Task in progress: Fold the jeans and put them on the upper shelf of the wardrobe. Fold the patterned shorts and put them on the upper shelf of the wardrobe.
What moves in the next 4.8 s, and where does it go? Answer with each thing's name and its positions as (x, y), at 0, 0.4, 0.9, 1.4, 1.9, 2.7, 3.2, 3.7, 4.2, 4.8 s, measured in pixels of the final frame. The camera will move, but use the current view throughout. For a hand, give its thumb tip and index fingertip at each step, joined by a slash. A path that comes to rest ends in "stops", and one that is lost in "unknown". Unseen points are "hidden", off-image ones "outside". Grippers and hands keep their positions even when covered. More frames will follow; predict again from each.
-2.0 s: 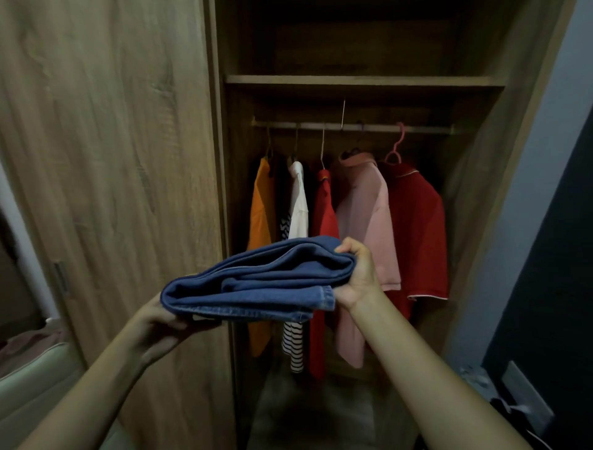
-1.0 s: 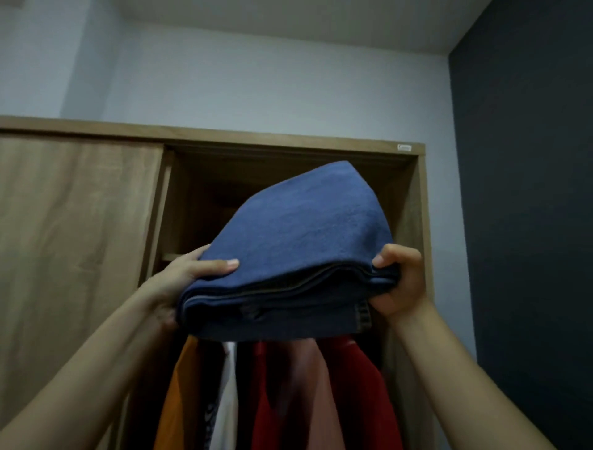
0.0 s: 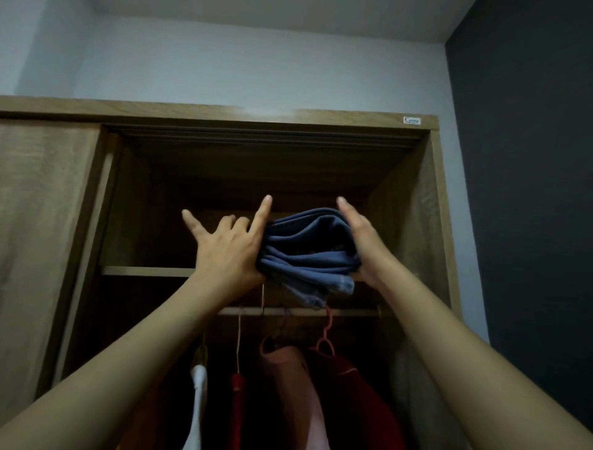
folded blue jeans: (308, 251) (299, 250) (332, 258) (341, 263) (339, 262) (322, 274) hidden hidden hidden hidden
left hand: (276, 268)/(269, 191) (289, 240)/(281, 229) (321, 264)/(325, 237) (326, 262)/(338, 242) (307, 252)/(303, 247) outside unknown
right hand: (331, 203)/(324, 221) (300, 287)/(303, 216) (362, 263)/(337, 244) (369, 259)/(359, 250) (363, 273)/(367, 253) outside unknown

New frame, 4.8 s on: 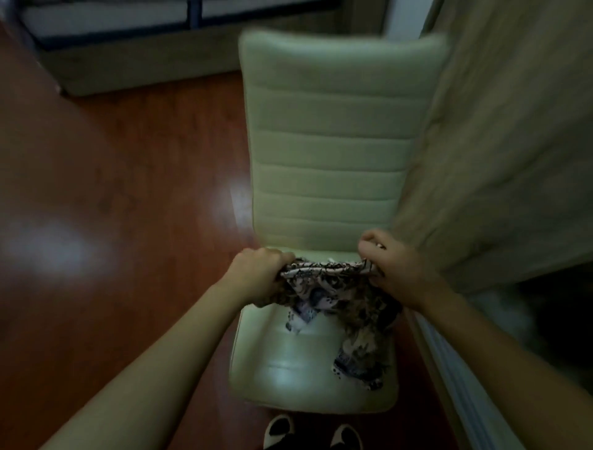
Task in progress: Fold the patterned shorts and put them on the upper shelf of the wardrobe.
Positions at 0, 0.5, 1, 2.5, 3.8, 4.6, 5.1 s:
black and white elephant-patterned shorts: (335, 302) (374, 150) hidden (517, 131) hidden outside (408, 329)
left hand: (288, 276)/(292, 259) outside unknown
right hand: (375, 279)/(363, 259) outside unknown

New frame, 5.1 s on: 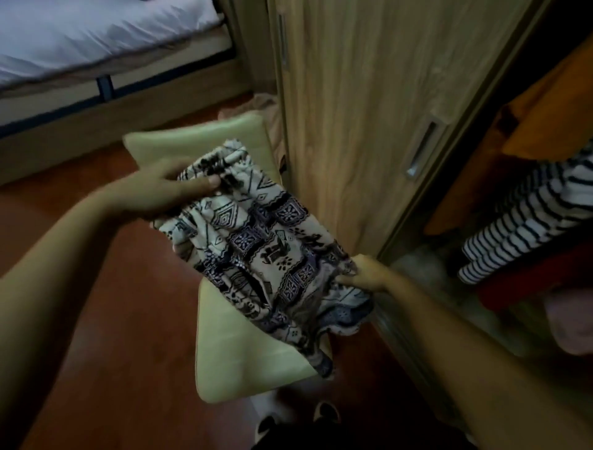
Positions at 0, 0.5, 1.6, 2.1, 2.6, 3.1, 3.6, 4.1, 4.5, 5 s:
black and white elephant-patterned shorts: (254, 295) (255, 326) (250, 316) (246, 313) (250, 313) (248, 312) (248, 309) (244, 303) stops

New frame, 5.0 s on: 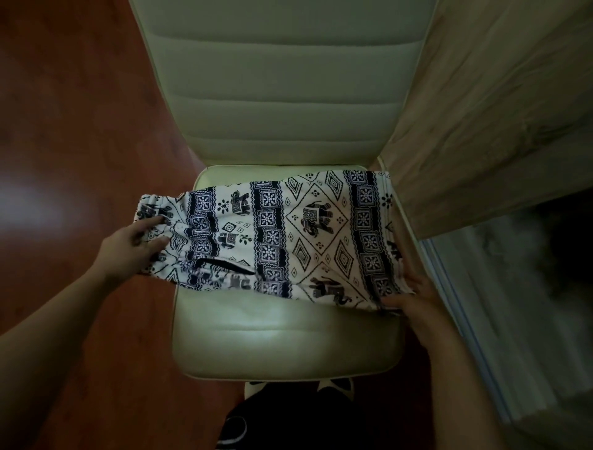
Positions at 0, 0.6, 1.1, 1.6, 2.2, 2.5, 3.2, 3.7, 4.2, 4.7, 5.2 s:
black and white elephant-patterned shorts: (271, 238) (269, 244) (269, 244) (268, 233) (262, 241) (270, 246) (267, 246) (271, 248) (269, 248) (301, 248) (306, 248)
left hand: (171, 238)/(164, 216) (167, 232)/(164, 212) (168, 233)/(166, 212) (169, 232)/(170, 212) (162, 224)/(161, 206) (170, 230)/(170, 209) (169, 234)/(168, 212) (175, 240)/(170, 216) (174, 258)/(164, 209) (265, 224)/(247, 188) (318, 255)/(297, 232)
right hand: (376, 298)/(400, 273) (381, 285)/(382, 295) (391, 275)/(387, 298) (347, 286)/(349, 284) (358, 312)/(363, 296) (372, 328)/(375, 340) (368, 277)/(368, 257) (395, 311)/(380, 285) (309, 267)/(330, 228) (324, 256)/(326, 227) (333, 255)/(335, 225)

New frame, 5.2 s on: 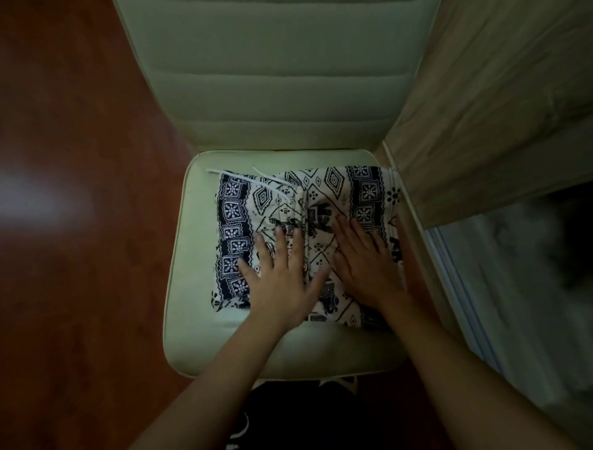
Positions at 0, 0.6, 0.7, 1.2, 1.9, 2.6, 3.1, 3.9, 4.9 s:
black and white elephant-patterned shorts: (306, 243) (301, 244) (298, 246) (313, 254) (301, 239) (300, 237) (283, 240) (294, 240) (293, 238)
left hand: (318, 252)/(296, 226) (244, 235)/(235, 225) (244, 223)/(245, 210) (346, 323)/(350, 277) (230, 209)/(228, 208) (222, 214)/(218, 232) (207, 229)/(199, 239) (283, 249)/(265, 211) (273, 242)/(251, 208)
right hand: (335, 251)/(337, 218) (285, 262)/(285, 225) (284, 264)/(281, 223) (344, 212)/(376, 182) (364, 210)/(398, 195) (359, 207)/(379, 194) (322, 225)/(334, 196) (323, 235)/(369, 199) (332, 225)/(375, 205)

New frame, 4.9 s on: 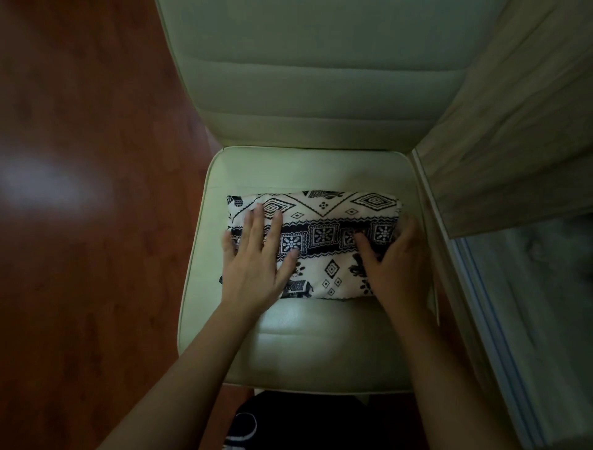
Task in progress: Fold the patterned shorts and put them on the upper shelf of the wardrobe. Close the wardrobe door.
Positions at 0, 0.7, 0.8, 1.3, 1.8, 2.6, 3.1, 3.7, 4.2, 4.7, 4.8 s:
black and white elephant-patterned shorts: (315, 244) (317, 241) (316, 240) outside hidden hidden hidden hidden hidden hidden hidden
left hand: (295, 247)/(273, 209) (277, 237)/(245, 214) (276, 236)/(248, 213) unknown
right hand: (358, 233)/(406, 213) (352, 241)/(383, 211) (357, 239)/(382, 213) unknown

